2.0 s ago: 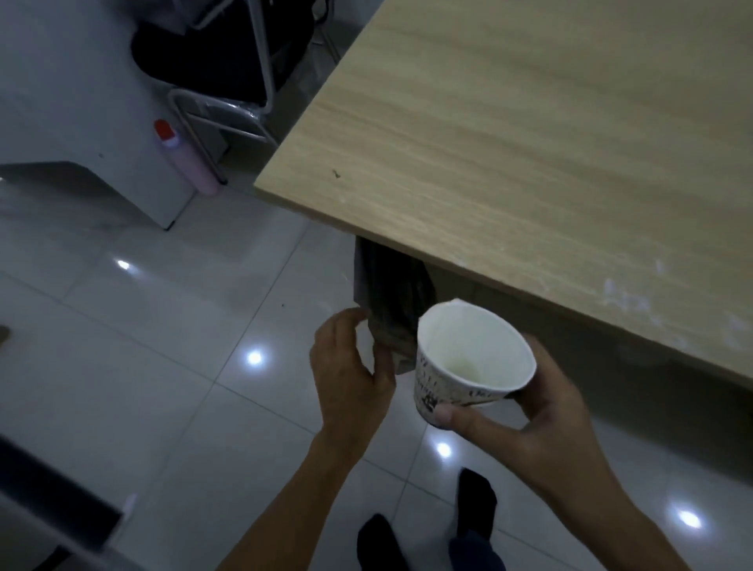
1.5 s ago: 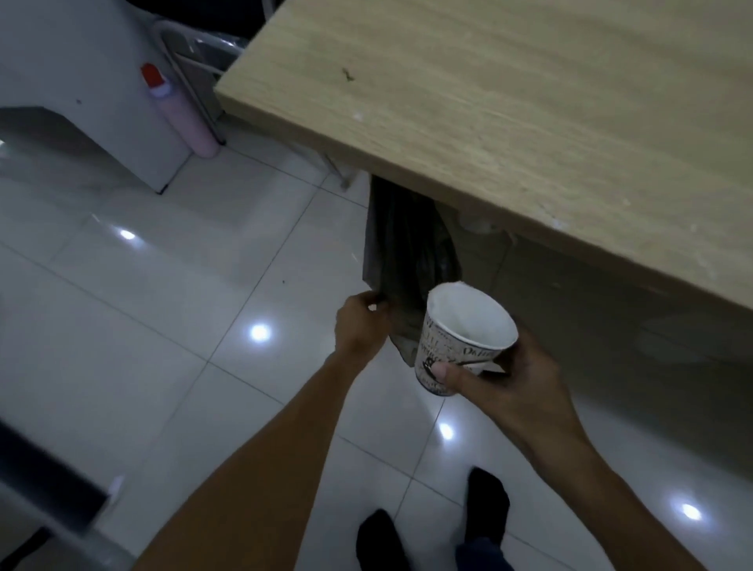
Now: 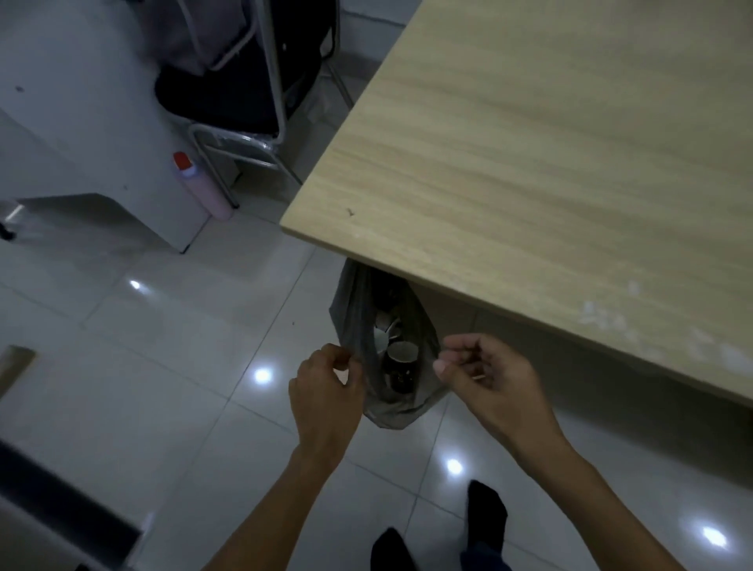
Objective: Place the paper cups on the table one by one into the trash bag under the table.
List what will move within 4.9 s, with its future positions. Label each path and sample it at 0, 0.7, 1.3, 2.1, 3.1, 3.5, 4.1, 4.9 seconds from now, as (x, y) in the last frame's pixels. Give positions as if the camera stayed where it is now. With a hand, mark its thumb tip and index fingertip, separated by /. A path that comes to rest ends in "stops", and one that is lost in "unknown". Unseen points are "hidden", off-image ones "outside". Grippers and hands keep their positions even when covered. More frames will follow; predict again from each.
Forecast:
dark brown paper cup: hidden outside outside outside (544, 227) (364, 318) (374, 331) (393, 328)
dark plastic trash bag: (384, 344) (435, 319) (435, 319) (435, 319) (435, 319) (435, 319) (409, 292) (403, 321)
left hand: (354, 358)/(355, 365) outside outside outside (614, 256)/(525, 177) (403, 331)/(343, 287) (402, 344)/(362, 306) (419, 333)/(386, 313)
right hand: (433, 366)/(441, 348) outside outside outside (555, 394)/(555, 358) (456, 405)/(449, 381) (418, 278)/(426, 269) (412, 420)/(417, 412)

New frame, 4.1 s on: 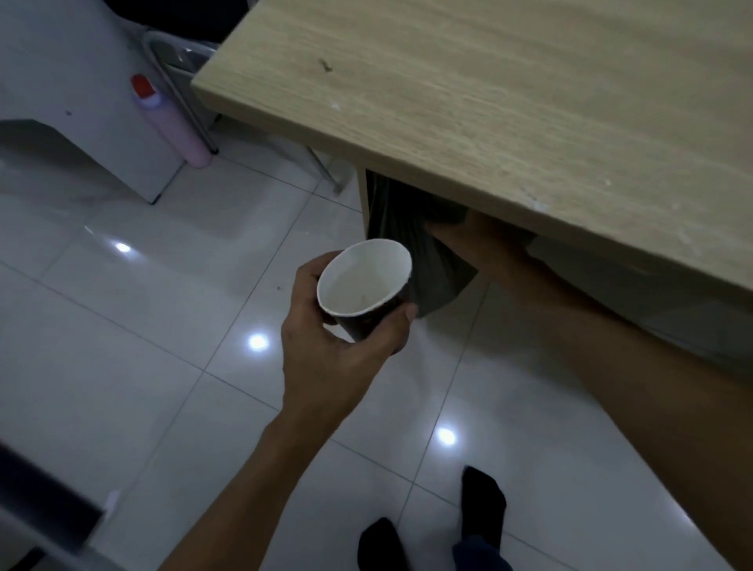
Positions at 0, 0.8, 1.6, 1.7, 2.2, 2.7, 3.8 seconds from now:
dark brown paper cup: (368, 291) (398, 289) (378, 295) (368, 296) (378, 286) hidden hidden
dark plastic trash bag: (418, 247) (408, 285) (413, 314) (412, 317) (379, 318) (379, 318) hidden
left hand: (411, 312)/(350, 253) (437, 297)/(388, 268) (395, 320)/(348, 263) (382, 346)/(359, 302) (403, 384)/(382, 336) unknown
right hand: (432, 226)/(442, 216) (415, 411)/(421, 399) (454, 435)/(448, 409) (463, 441)/(455, 427) (492, 475)/(484, 454) outside unknown

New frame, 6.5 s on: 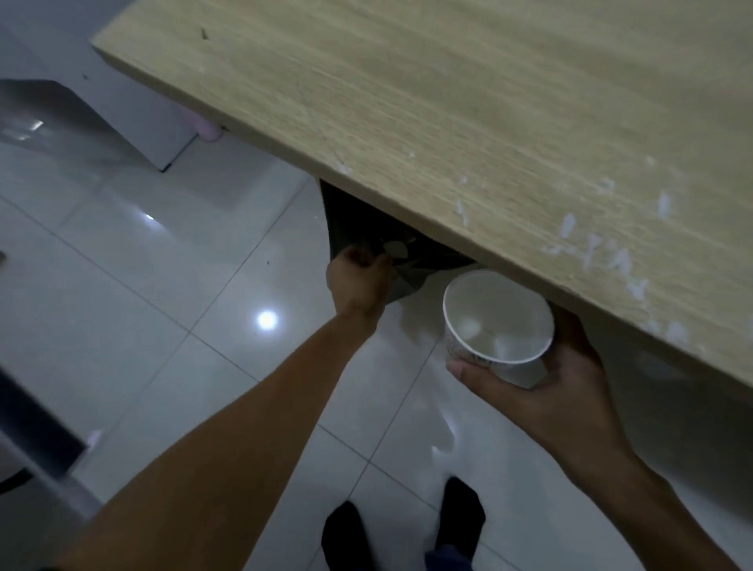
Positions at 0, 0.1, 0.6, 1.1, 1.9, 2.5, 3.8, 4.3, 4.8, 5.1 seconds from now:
light paper cup with lettering: (495, 323) (478, 325) (372, 353) (307, 289) (269, 309) hidden hidden hidden hidden hidden
dark plastic trash bag: (382, 241) (375, 244) (324, 261) (299, 258) (306, 271) (355, 272) stops
left hand: (389, 259)/(383, 269) (373, 277)/(367, 284) (264, 286)/(276, 292) (253, 332)/(246, 312) (235, 337)/(234, 337) (313, 299)/(313, 312) outside outside outside unknown
right hand: (441, 369)/(494, 294) (431, 375)/(477, 301) (353, 391)/(392, 309) (273, 311)/(333, 257) (298, 337)/(304, 321) (518, 376)/(528, 314) outside outside outside outside

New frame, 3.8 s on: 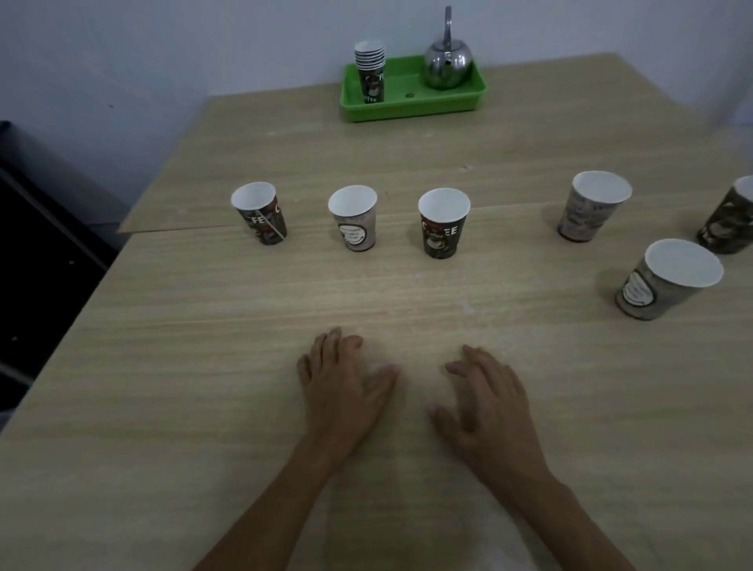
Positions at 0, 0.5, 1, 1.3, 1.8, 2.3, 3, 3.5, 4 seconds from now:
black coffee-print paper cup: (444, 223) (438, 220) (424, 247) (377, 352) outside outside outside outside outside
dark plastic trash bag: outside outside outside outside outside outside (192, 566) outside outside
left hand: (395, 365)/(359, 340) (477, 227)/(421, 191) (464, 250)/(411, 210) (413, 376)/(345, 317) outside outside outside outside outside
right hand: (433, 408)/(447, 372) (429, 414)/(446, 380) (430, 411)/(448, 383) (413, 452)/(433, 412) outside outside outside outside outside

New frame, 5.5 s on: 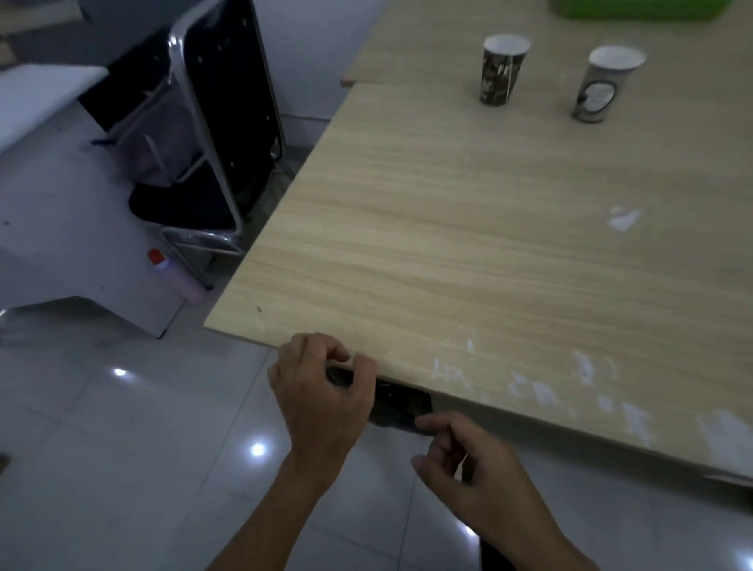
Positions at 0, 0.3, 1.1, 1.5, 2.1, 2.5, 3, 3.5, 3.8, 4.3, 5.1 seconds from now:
black coffee-print paper cup: (501, 69) (501, 69) (501, 69) (501, 69) (502, 114) (493, 187) (451, 261) (429, 385) (417, 452) (399, 409) (325, 365)
dark plastic trash bag: (394, 403) (394, 403) (394, 403) (394, 403) (394, 403) (394, 403) (394, 403) (394, 403) (334, 379) (338, 373) (314, 409)
left hand: (357, 353)/(343, 358) (447, 272)/(404, 248) (509, 152)/(455, 135) (510, 152)/(455, 135) (494, 161)/(449, 152) (468, 234)/(429, 220) (400, 326)/(378, 305) (368, 420)/(344, 404) (365, 383)/(332, 400) (332, 405)/(326, 405) (303, 440)/(302, 438)
right hand: (409, 460)/(413, 434) (466, 342)/(471, 321) (496, 115)/(527, 84) (482, 70)/(536, 41) (485, 112)/(516, 86) (470, 191)/(506, 155) (414, 293)/(455, 235) unknown

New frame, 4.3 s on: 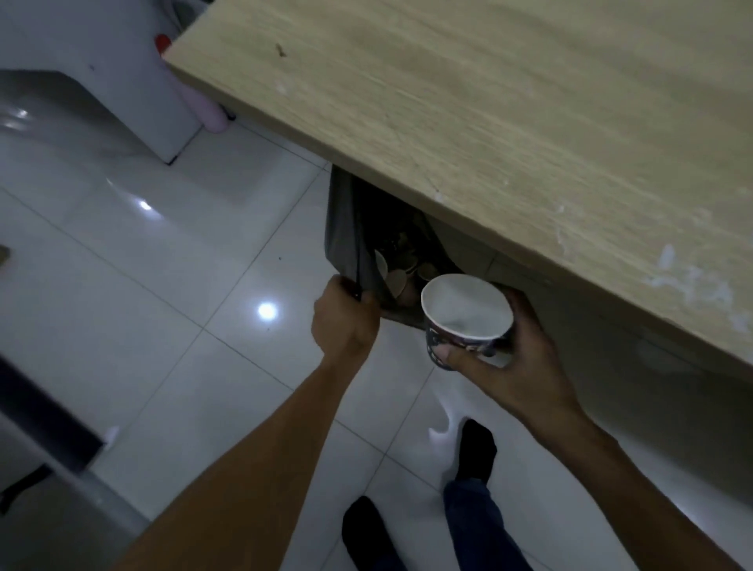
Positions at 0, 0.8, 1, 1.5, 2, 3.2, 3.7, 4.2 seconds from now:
black coffee-print paper cup: (464, 321) (361, 235) hidden hidden hidden hidden hidden hidden
dark plastic trash bag: (382, 247) (340, 287) (340, 290) (358, 297) (436, 265) hidden hidden hidden
left hand: (361, 290)/(353, 287) (315, 324)/(314, 321) (311, 321)/(309, 320) (332, 326)/(330, 329) (637, 277)/(622, 313) outside outside outside
right hand: (439, 358)/(469, 292) (345, 232)/(379, 213) (356, 277)/(377, 251) (403, 318)/(417, 294) outside outside outside outside

